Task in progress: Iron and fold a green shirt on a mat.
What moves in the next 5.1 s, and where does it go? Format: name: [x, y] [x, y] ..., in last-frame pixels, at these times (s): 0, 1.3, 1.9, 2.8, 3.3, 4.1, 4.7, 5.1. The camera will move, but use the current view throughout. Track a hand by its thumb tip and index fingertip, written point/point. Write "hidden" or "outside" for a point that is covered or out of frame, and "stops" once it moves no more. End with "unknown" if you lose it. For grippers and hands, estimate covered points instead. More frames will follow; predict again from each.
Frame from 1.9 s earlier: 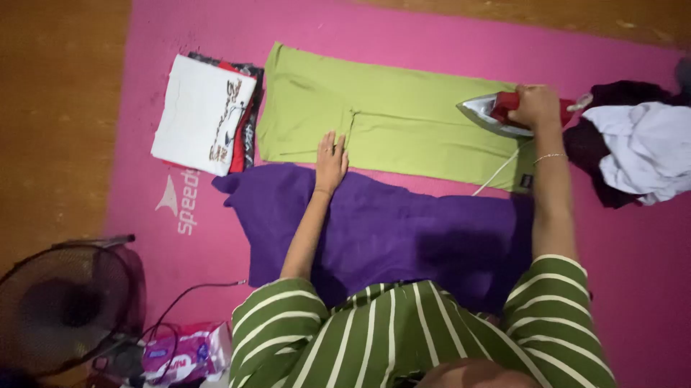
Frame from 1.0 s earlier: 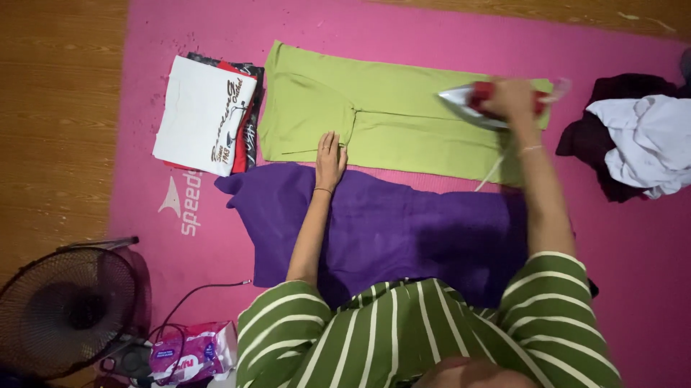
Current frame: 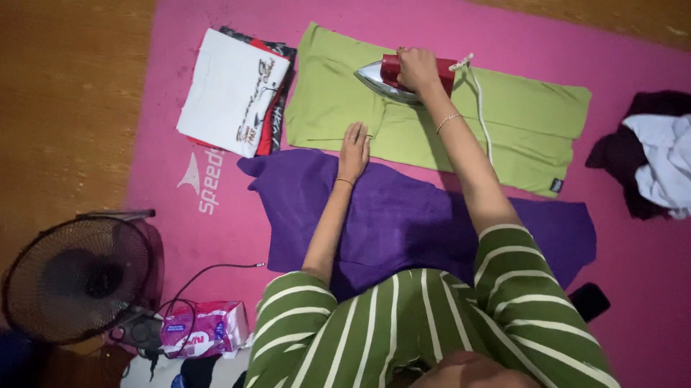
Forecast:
red and silver clothes iron: [403, 78] [425, 78] [502, 98] [437, 95] [523, 103] [451, 104] [537, 95] [424, 90]
left hand: [367, 139]/[364, 125] [366, 139]/[365, 124] [357, 143]/[355, 128] stops
right hand: [404, 71]/[405, 57] [428, 71]/[425, 56] [509, 97]/[504, 77] [432, 93]/[432, 80] [526, 98]/[523, 88] [444, 99]/[442, 93] [541, 92]/[540, 77] [427, 87]/[427, 72]

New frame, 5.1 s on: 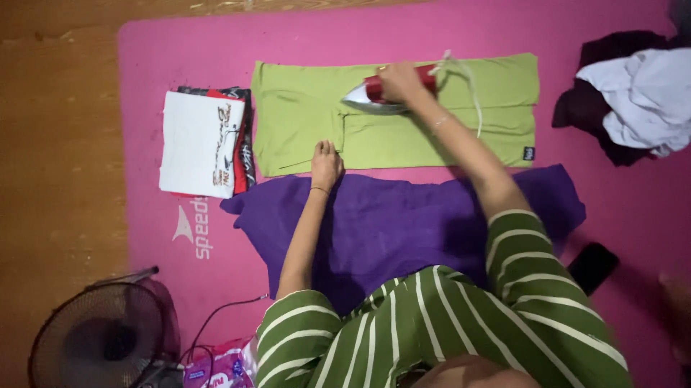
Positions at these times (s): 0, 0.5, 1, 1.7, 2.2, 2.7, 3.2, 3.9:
red and silver clothes iron: [387, 91] [400, 84] [504, 89] [405, 74] [505, 54] [440, 72] [444, 66] [451, 65]
left hand: [339, 157]/[330, 142] [334, 156]/[331, 148] [336, 160]/[332, 152] [334, 133]/[329, 124] [334, 130]/[330, 123] [340, 138]/[337, 133] [341, 142]/[339, 135] [342, 140]/[335, 125]
right hand: [388, 88]/[384, 74] [400, 76]/[397, 68] [505, 81]/[503, 71] [404, 67]/[401, 57] [506, 45]/[504, 30] [440, 66]/[437, 50] [443, 62]/[442, 48] [449, 56]/[448, 45]

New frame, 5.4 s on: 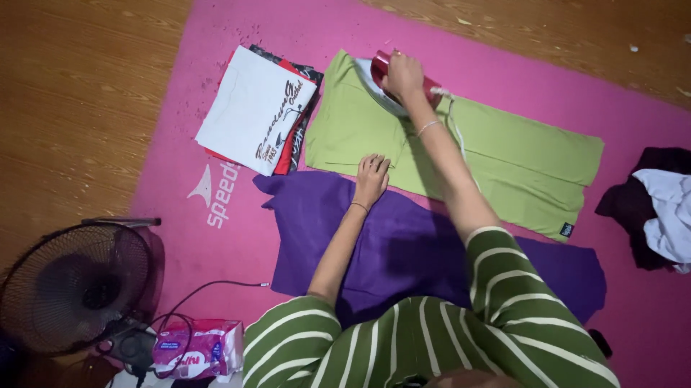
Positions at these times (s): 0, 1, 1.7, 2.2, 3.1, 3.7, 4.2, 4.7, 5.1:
red and silver clothes iron: [393, 84] [536, 146] [539, 162] [534, 157] [511, 213] [490, 204] [524, 208] [459, 187] [483, 201]
left hand: [386, 174]/[388, 160] [381, 175]/[378, 151] [382, 177]/[375, 153] [382, 175]/[373, 151] stops
right hand: [394, 73]/[399, 62] [537, 149]/[532, 130] [539, 165]/[540, 143] [536, 159]/[536, 140] [510, 212]/[515, 196] [485, 208]/[491, 187] [522, 211]/[527, 190] [454, 188]/[463, 171] [483, 203]/[487, 186]

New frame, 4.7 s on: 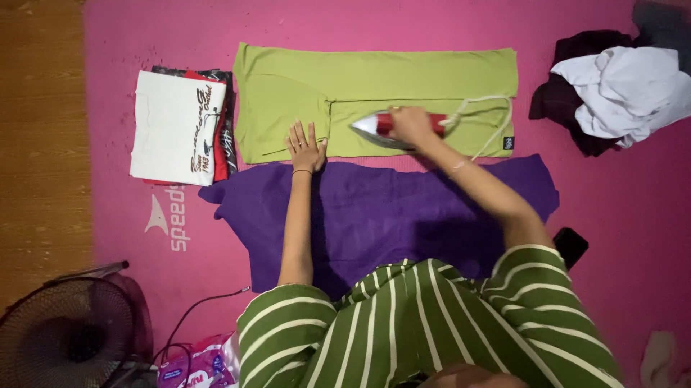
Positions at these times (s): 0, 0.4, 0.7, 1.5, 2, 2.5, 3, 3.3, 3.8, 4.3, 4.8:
red and silver clothes iron: [396, 128] [422, 133] [460, 132] [398, 134] [431, 132] [380, 136] [467, 136] [426, 139] [401, 143] [457, 136] [387, 143]
left hand: [325, 140]/[309, 121] [324, 140]/[309, 120] [325, 141]/[309, 121] [317, 143]/[306, 120] [313, 139]/[303, 117] [310, 137]/[296, 119] [314, 138]/[292, 118] stops
right hand: [392, 131]/[394, 111] [423, 135]/[421, 118] [460, 136]/[460, 114] [397, 129]/[391, 113] [431, 131]/[431, 115] [375, 131]/[375, 121] [463, 134]/[464, 119] [418, 145]/[420, 124] [397, 147]/[392, 127] [449, 141]/[454, 124] [383, 147]/[380, 135]

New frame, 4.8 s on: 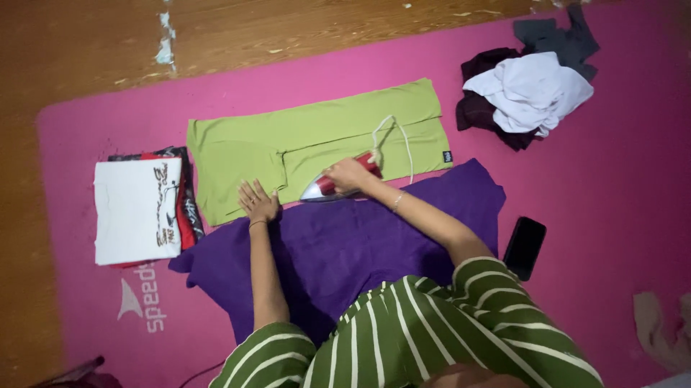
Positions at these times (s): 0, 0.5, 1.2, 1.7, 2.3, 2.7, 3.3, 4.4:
red and silver clothes iron: [339, 181] [411, 157] [329, 180] [415, 148] [402, 105] [408, 102] [391, 108] [417, 101]
right hand: [336, 186]/[331, 175] [411, 160]/[405, 143] [330, 181]/[323, 168] [415, 147]/[413, 136] [400, 107]/[397, 96] [408, 107]/[400, 93] [391, 103]/[395, 94] [417, 99]/[415, 87]

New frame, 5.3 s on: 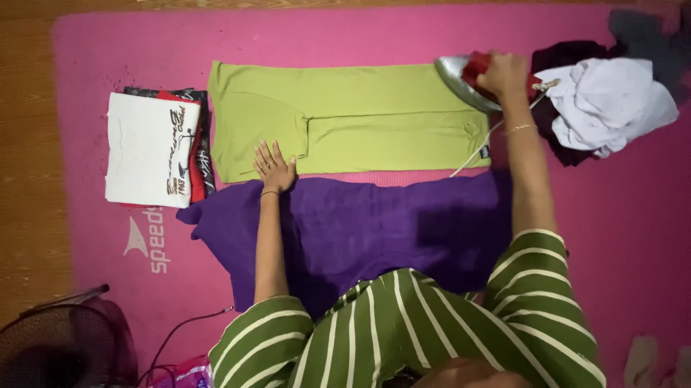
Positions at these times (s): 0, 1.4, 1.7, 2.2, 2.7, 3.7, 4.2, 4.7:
red and silver clothes iron: [485, 83] [543, 177] [537, 180] [542, 158] stops
lime green shirt: [350, 120] [350, 120] [350, 120] [350, 120] [350, 120] [328, 105] [315, 98] [317, 100]
left hand: [294, 158]/[272, 140] [383, 142]/[375, 120] [442, 132]/[434, 116] [454, 129]/[457, 125] [445, 161]/[448, 152] [421, 128]/[422, 128] [386, 140]/[380, 133] [370, 128]/[360, 119]
right hand: [485, 74]/[489, 59] [535, 189]/[544, 187] [530, 192]/[543, 187] [566, 209]/[579, 198] [484, 69]/[508, 53] [458, 47]/[475, 31] [373, 74]/[374, 62] [373, 65]/[383, 59]

